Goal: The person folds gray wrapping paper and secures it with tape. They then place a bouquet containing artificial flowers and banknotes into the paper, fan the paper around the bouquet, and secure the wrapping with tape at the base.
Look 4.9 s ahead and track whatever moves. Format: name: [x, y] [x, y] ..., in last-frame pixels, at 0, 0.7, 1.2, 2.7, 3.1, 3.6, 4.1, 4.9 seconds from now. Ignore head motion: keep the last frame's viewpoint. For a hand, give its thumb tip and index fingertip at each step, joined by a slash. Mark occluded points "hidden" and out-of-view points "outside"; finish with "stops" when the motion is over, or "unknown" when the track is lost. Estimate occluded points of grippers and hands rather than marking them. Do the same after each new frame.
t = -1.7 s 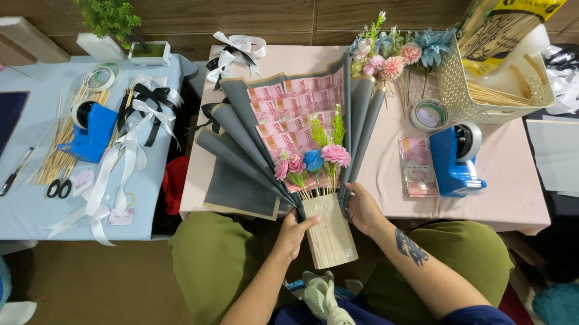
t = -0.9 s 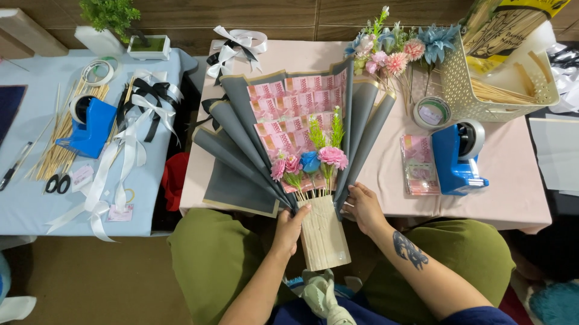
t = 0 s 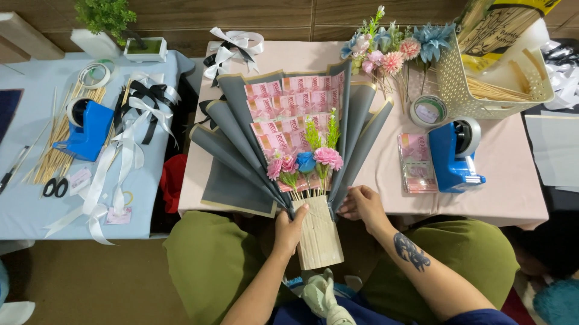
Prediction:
banknote and flower bouquet in gray wrap: [291, 149] [291, 149] [291, 149] [292, 151] [290, 149] [295, 148] [293, 136] [289, 141]
folded gray wrapping paper cone: [362, 151] [362, 154] [362, 154] [363, 153] [364, 152] [364, 144] [362, 136] [357, 142]
strip of clear tape: hidden hidden hidden [449, 206] [343, 212] [339, 213] [329, 205] [320, 206]
left hand: [307, 205]/[298, 209] [305, 206]/[300, 217] [304, 207]/[298, 210] [304, 207]/[297, 207] [304, 207]/[292, 204] [307, 207]/[288, 200] [303, 191]/[281, 183] [292, 199]/[270, 199]
right hand: [348, 189]/[347, 196] [481, 156]/[487, 160] [479, 173]/[474, 175] [448, 203]/[449, 207] [352, 211]/[362, 197] [344, 214]/[353, 199] [337, 203]/[346, 190] [330, 210]/[337, 194]

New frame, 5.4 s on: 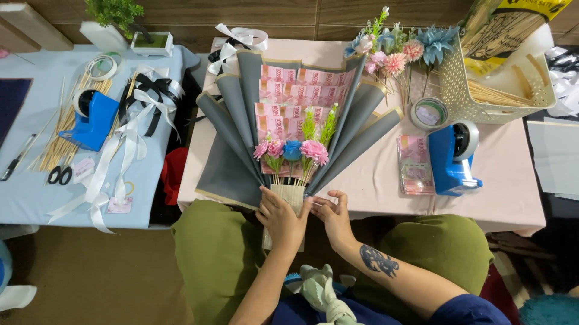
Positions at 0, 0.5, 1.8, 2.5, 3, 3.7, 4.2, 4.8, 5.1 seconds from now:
folded gray wrapping paper cone: [357, 149] [356, 134] [358, 143] [358, 144] [357, 144] [359, 147] [355, 149] [353, 144] [355, 137]
strip of clear tape: [312, 202] hidden [307, 197] [309, 201] [310, 202] [312, 198] [313, 197] [316, 195] [321, 194]
left hand: [313, 198]/[262, 187] [309, 211]/[263, 187] [310, 211]/[265, 187] [309, 211]/[266, 187] [311, 211]/[265, 186] [288, 196]/[260, 189] [285, 196]/[272, 191] [290, 198]/[277, 190] [292, 199]/[278, 199]
right hand: [323, 209]/[329, 194] [337, 188]/[345, 177] [309, 200]/[312, 200] [311, 204]/[320, 200] [315, 199]/[314, 201] [318, 195]/[321, 195] [317, 196]/[325, 198] [322, 194]/[328, 196] [324, 197]/[329, 200]

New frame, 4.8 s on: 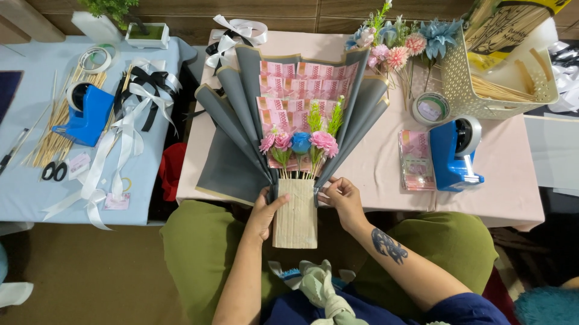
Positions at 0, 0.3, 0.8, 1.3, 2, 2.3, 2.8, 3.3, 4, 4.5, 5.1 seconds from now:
banknote and flower bouquet in gray wrap: [295, 130] [291, 132] [290, 132] [291, 132] [292, 134] [293, 133] [291, 132] [293, 124] [286, 121] [280, 128] [275, 127]
right hand: [323, 189]/[330, 192] [325, 193]/[331, 196] [325, 189]/[330, 190] [328, 198]/[333, 199] [332, 197]/[339, 199] [331, 199]/[338, 201] [329, 198]/[335, 199] [332, 193]/[340, 193] [329, 191]/[336, 190] [331, 188]/[338, 187] [327, 188]/[332, 188]

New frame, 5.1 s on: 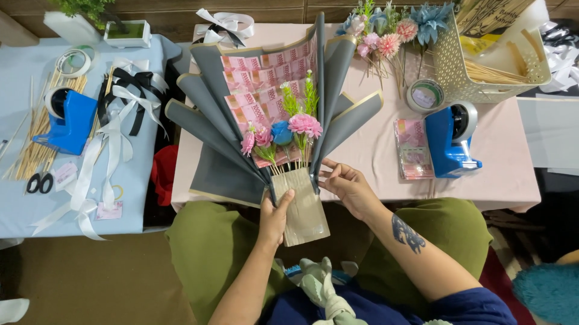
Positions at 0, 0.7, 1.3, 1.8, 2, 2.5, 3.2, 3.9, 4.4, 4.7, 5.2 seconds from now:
banknote and flower bouquet in gray wrap: [270, 123] [273, 121] [273, 122] [268, 119] [268, 118] [263, 119] [257, 118] stops
folded gray wrapping paper cone: [349, 126] [344, 125] [348, 128] [352, 105] [354, 107] [344, 97] [337, 105] [334, 103] [331, 101] [335, 106] [339, 97]
left hand: [292, 187]/[280, 184] [298, 189]/[281, 184] [299, 193]/[281, 187] [298, 190]/[290, 185] [298, 191]/[290, 187] [302, 193]/[292, 185] [295, 197]/[287, 190] [301, 191]/[290, 183] [301, 192]/[290, 185] stops
right hand: [327, 182]/[332, 182] [320, 182]/[330, 180] [325, 181]/[333, 179] [328, 179]/[334, 174] [327, 177]/[332, 172] [329, 174]/[335, 176] [329, 168]/[334, 169] [319, 172]/[329, 172] [318, 172]/[327, 172] [314, 176]/[328, 171] [324, 174]/[332, 175]

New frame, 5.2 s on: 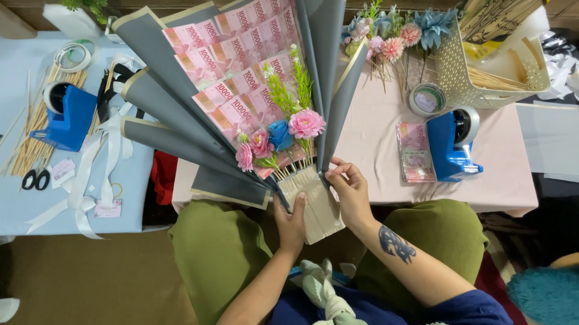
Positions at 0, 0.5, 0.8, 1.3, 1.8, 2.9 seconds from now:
banknote and flower bouquet in gray wrap: [261, 118] [278, 117] [292, 117] [274, 124] [282, 132] [277, 132]
folded gray wrapping paper cone: [344, 98] [371, 98] [385, 99] [366, 98] [355, 134] [347, 124]
strip of clear tape: [324, 176] [331, 184] [338, 185] [331, 186] [327, 182] [324, 187]
left hand: [306, 194]/[297, 188] [308, 196]/[300, 190] [310, 199]/[300, 192] [315, 206]/[302, 189] [311, 201]/[286, 187] [308, 195]/[287, 190]
right hand: [328, 175]/[336, 176] [336, 183]/[341, 180] [341, 188]/[343, 183] [334, 185]/[337, 182] [328, 180]/[331, 181] [328, 185]/[331, 186]

